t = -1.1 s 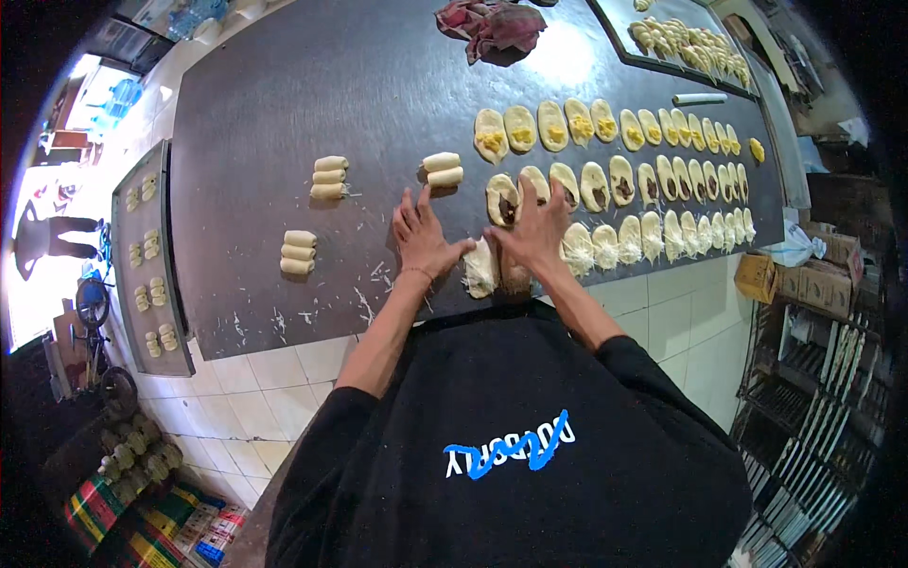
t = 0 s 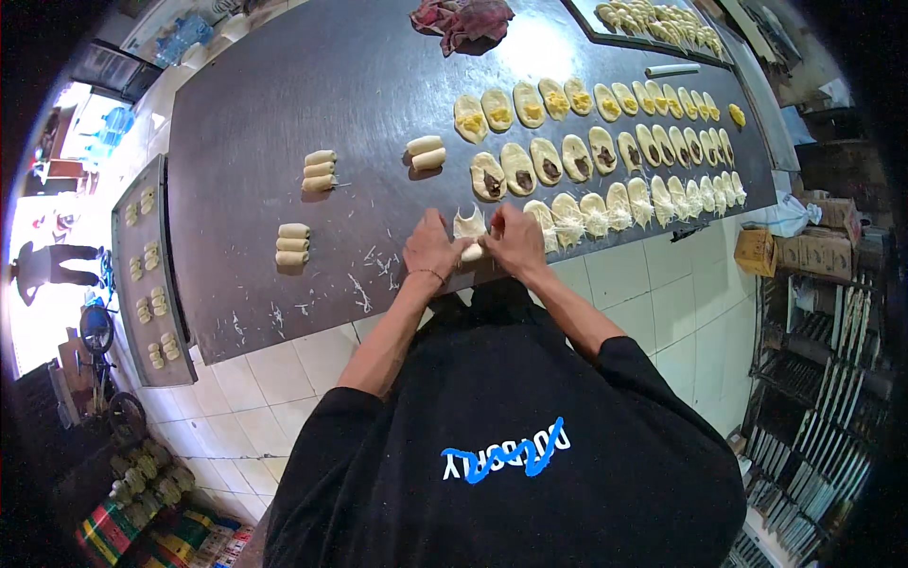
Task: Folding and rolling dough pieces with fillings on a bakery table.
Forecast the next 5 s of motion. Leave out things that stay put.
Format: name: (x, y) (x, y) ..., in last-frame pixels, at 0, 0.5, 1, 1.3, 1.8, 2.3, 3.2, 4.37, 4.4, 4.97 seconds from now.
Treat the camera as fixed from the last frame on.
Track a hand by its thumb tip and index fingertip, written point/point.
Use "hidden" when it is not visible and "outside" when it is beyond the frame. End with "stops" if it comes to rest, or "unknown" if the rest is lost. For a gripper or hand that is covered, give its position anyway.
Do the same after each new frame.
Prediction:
dough piece with shredded cheese filling: (470, 239) (466, 225) (449, 226) (449, 237) (430, 183) (401, 178) (381, 193) stops
pair of rolled dough pieces: (426, 152) (426, 152) (426, 152) (426, 152) (426, 152) (396, 157) (380, 173) stops
left hand: (459, 234)/(443, 228) (448, 191)/(443, 189) (439, 195)/(425, 167) (444, 243)/(444, 194) (428, 205)/(404, 176) (404, 184)/(406, 191) (365, 168)/(346, 148) (458, 128)/(453, 127) (456, 129)/(452, 128) (468, 145)/(470, 133)
right hand: (489, 235)/(498, 225) (484, 204)/(480, 191) (464, 232)/(457, 212) (459, 239)/(447, 211) (457, 191)/(454, 169) (398, 157)/(402, 165) (447, 154)/(451, 141) (480, 136)/(478, 130) (480, 133)/(477, 127) (486, 147)/(479, 136)

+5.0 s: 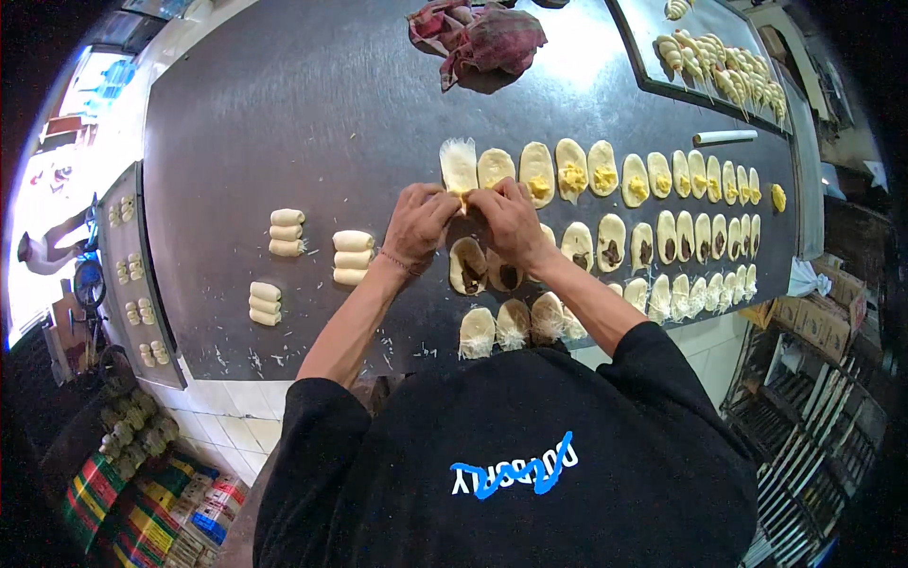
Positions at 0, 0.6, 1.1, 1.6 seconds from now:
dough piece with yellow filling: (460, 176) (458, 161) (450, 139) (436, 180)
left hand: (455, 216)/(458, 203) (453, 171)/(450, 163) (417, 77)/(414, 75) (433, 196)/(420, 161)
right hand: (475, 218)/(470, 204) (477, 174)/(474, 164) (462, 131)/(460, 115) (450, 192)/(454, 155)

